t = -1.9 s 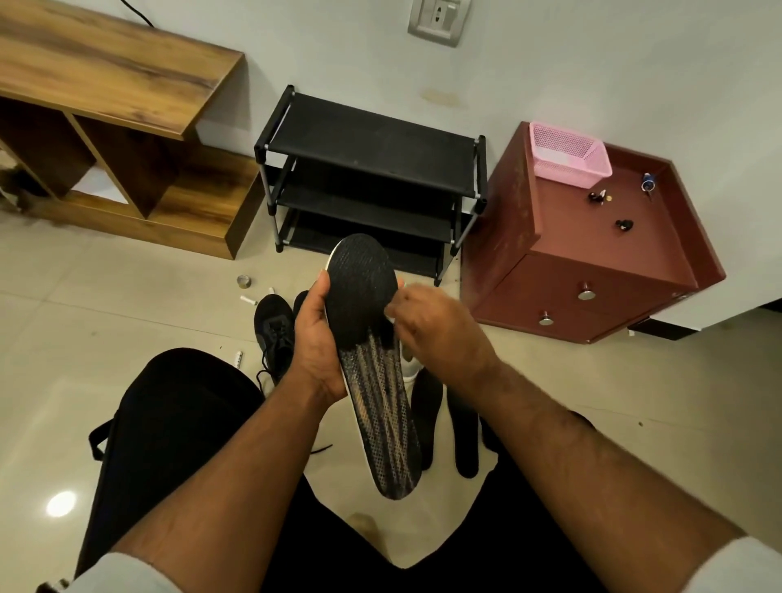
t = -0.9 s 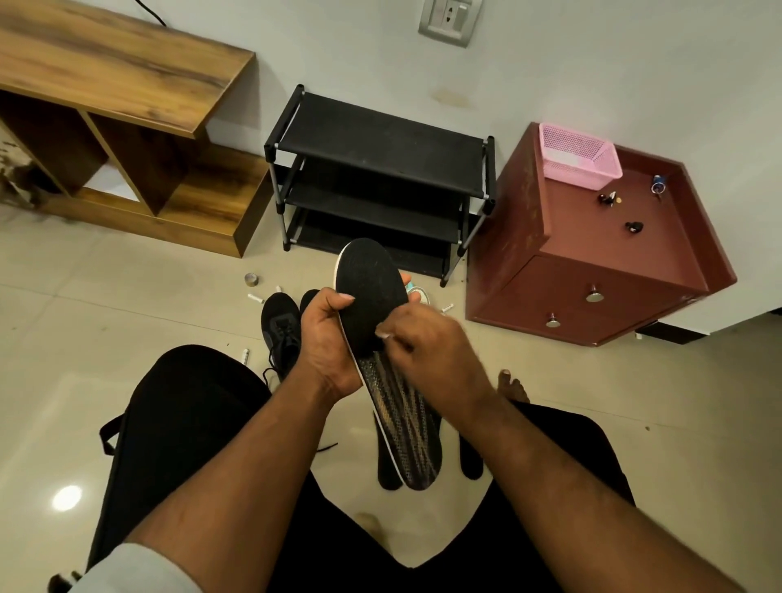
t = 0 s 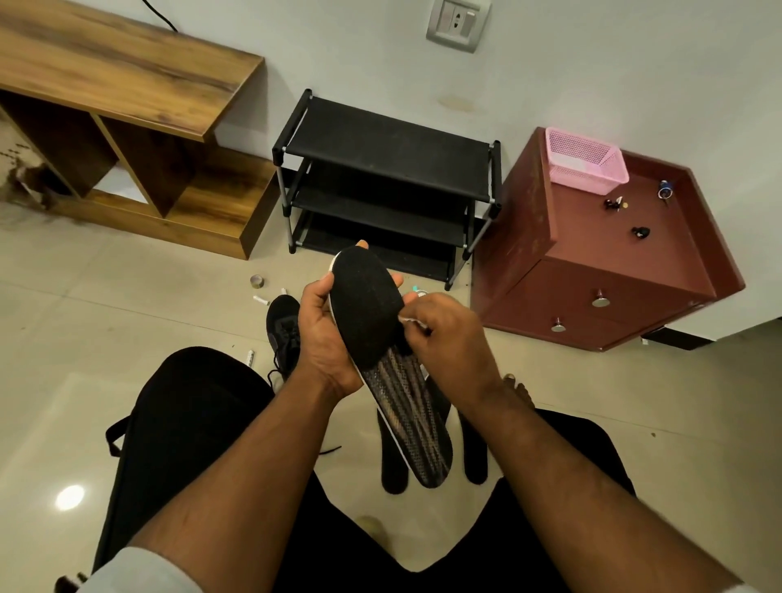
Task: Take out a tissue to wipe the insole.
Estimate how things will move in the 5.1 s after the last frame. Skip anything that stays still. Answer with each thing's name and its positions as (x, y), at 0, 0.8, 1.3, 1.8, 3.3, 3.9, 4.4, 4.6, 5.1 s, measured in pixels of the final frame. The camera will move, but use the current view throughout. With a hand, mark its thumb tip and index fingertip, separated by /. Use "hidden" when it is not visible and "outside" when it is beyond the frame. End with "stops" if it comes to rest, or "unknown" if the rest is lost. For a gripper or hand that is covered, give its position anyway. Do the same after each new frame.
black insole with white edge: (391, 366) (394, 367) (391, 370) (396, 375) (395, 390) (395, 390) (401, 393) (403, 393) (411, 391)
small folded white tissue: (411, 322) (385, 326) (377, 323) (388, 304) (393, 337) (405, 307) (394, 269) (376, 311) (400, 273)
left hand: (332, 275)/(389, 270) (332, 268)/(379, 258) (324, 267)/(377, 259) (332, 270)/(382, 265) (346, 269)/(393, 261) (354, 268)/(399, 257) (376, 276)/(430, 294) (365, 273)/(408, 268) (372, 271)/(426, 279)
right hand: (408, 319)/(399, 311) (384, 324)/(374, 319) (371, 320)/(363, 314) (392, 295)/(386, 288) (401, 345)/(393, 336) (413, 312)/(403, 307) (405, 270)/(397, 268) (386, 316)/(373, 310) (408, 268)/(402, 271)

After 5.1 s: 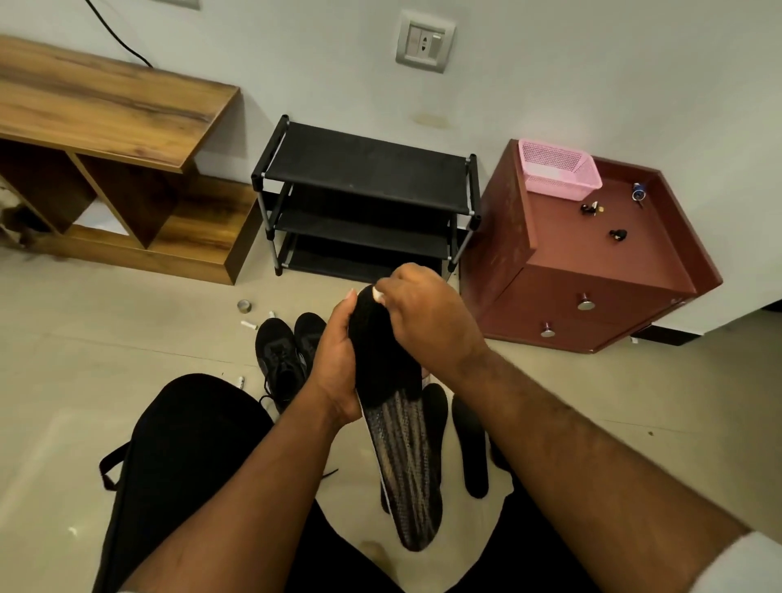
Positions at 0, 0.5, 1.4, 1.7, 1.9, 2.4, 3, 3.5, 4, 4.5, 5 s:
black insole with white edge: (396, 413) (386, 387) (350, 352) (353, 352) (354, 352) (359, 356) (359, 365) (362, 369) (368, 378) (367, 380) (367, 370)
small folded white tissue: (378, 295) (411, 340) (390, 303) (376, 323) (354, 331) (371, 339) (339, 350) (337, 340) (337, 343) (344, 358) (345, 360)
left hand: (350, 294)/(404, 298) (290, 287)/(364, 286) (285, 294)/(355, 288) (302, 286)/(373, 291) (312, 287)/(378, 305) (319, 286)/(390, 309) (315, 290)/(387, 314) (322, 293)/(389, 313) (327, 299)/(393, 318) (322, 300)/(393, 321) (310, 300)/(381, 312)
right hand: (385, 289)/(380, 293) (401, 342)/(401, 325) (384, 305)/(386, 294) (371, 315)/(372, 309) (350, 322)/(349, 317) (361, 334)/(358, 326) (341, 352)/(335, 345) (341, 341)/(337, 335) (340, 346)/(338, 345) (347, 362)/(343, 357) (348, 364)/(345, 359)

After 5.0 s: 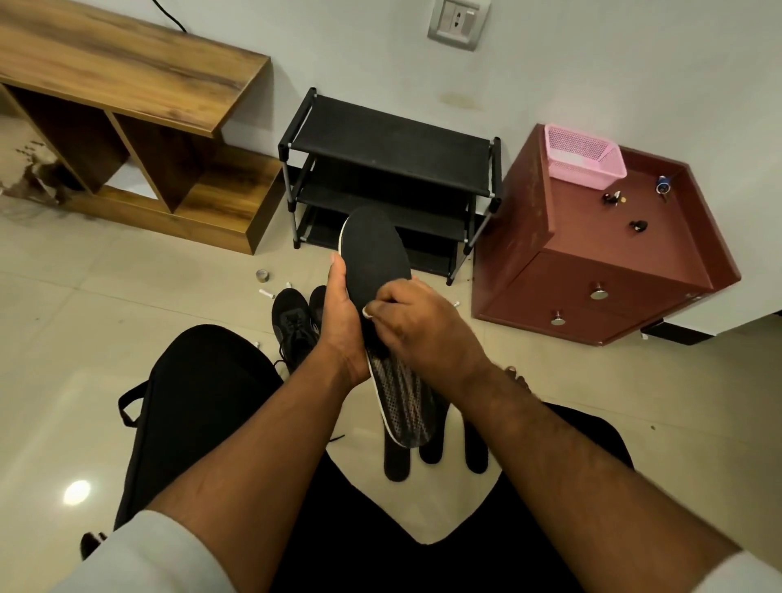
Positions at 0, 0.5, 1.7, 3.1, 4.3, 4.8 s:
black insole with white edge: (386, 325) (384, 319) (388, 305) (404, 306) (378, 287) (381, 295)
small folded white tissue: (368, 312) (375, 307) (393, 305) (414, 279) (370, 338) (369, 356)
left hand: (338, 255)/(402, 273) (338, 260)/(403, 276) (357, 261)/(422, 276) (370, 258)/(422, 271) (347, 246)/(416, 270) (353, 245)/(418, 278)
right hand: (372, 315)/(368, 312) (381, 308)/(377, 303) (396, 311)/(392, 307) (419, 278)/(413, 277) (377, 341)/(368, 333) (378, 362)/(367, 356)

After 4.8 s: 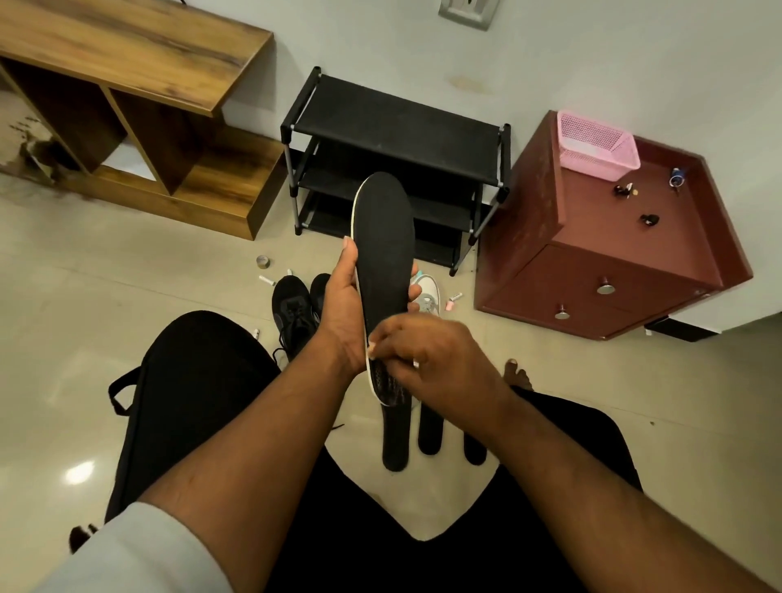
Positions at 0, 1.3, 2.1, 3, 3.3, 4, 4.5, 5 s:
black insole with white edge: (385, 287) (400, 289) (385, 278) (378, 245) (384, 243) stops
small folded white tissue: (371, 351) (385, 326) (440, 286) (402, 310) (401, 289) (393, 325) (393, 322) (383, 315)
left hand: (357, 234)/(424, 270) (362, 246)/(432, 277) (337, 238)/(418, 252) (350, 238)/(423, 260) (357, 243)/(430, 260) (349, 243)/(426, 268) (352, 243)/(424, 270) (355, 240)/(433, 269)
right hand: (381, 357)/(369, 351) (398, 334)/(386, 331) (439, 293)/(442, 280) (408, 311)/(401, 303) (406, 289)/(396, 285) (410, 334)/(396, 328) (404, 328)/(394, 329) (396, 319)/(383, 318)

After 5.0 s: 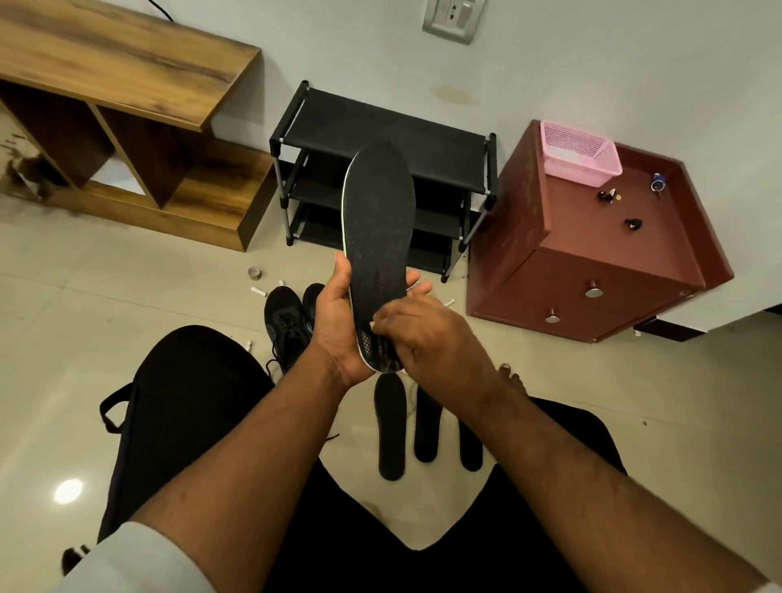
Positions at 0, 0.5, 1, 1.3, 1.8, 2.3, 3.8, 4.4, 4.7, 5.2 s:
black insole with white edge: (378, 256) (381, 261) (383, 265) (379, 269) (364, 263) (366, 256) (369, 262) (364, 248) (358, 256) (347, 269)
small folded white tissue: (373, 325) (360, 332) (361, 333) (367, 357) (397, 357) (383, 353) (399, 355) (399, 341) (376, 352) (369, 353)
left hand: (345, 252)/(422, 279) (348, 253)/(420, 284) (354, 253)/(426, 288) (346, 254)/(419, 283) (331, 257)/(413, 272) (330, 246)/(413, 269) (336, 258)/(410, 272) (333, 254)/(410, 272) (320, 256)/(408, 273) (315, 261)/(398, 281)
right hand: (386, 329)/(373, 329) (370, 331)/(359, 335) (370, 330)/(360, 336) (378, 357)/(365, 363) (410, 358)/(396, 357) (398, 355)/(383, 349) (414, 357)/(399, 353) (399, 339)/(396, 333) (378, 352)/(372, 344) (369, 355)/(366, 350)

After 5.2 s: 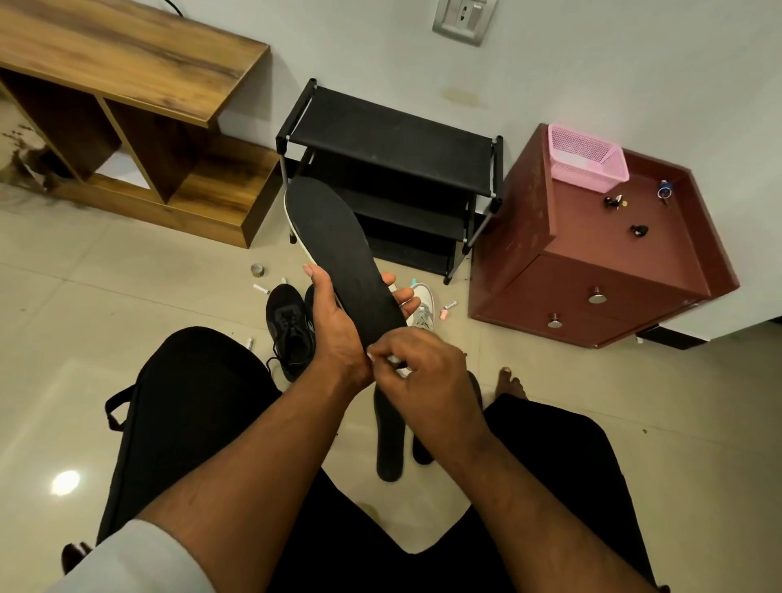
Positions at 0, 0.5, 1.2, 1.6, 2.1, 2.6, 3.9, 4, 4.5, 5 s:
black insole with white edge: (352, 270) (348, 274) (367, 290) (357, 288) (361, 275) (359, 275) (373, 276) (372, 278) (350, 304) (368, 314)
small folded white tissue: (371, 356) (393, 352) (375, 369) (375, 369) (368, 367) (366, 349) (415, 299) (417, 305) (393, 338) (389, 309)
left hand: (319, 262)/(402, 284) (322, 269)/(402, 283) (339, 280)/(415, 304) (328, 276)/(406, 292) (341, 267)/(406, 297) (326, 269)/(405, 292) (336, 272)/(413, 279) (337, 271)/(419, 284) (293, 240)/(366, 241) (312, 250)/(407, 259)
right hand: (371, 357)/(368, 352) (392, 351)/(390, 345) (378, 375)/(372, 369) (380, 376)/(377, 370) (374, 374)/(368, 369) (373, 350)/(367, 348) (415, 296)/(413, 288) (414, 299)/(411, 294) (396, 337)/(390, 327) (393, 311)/(386, 304)

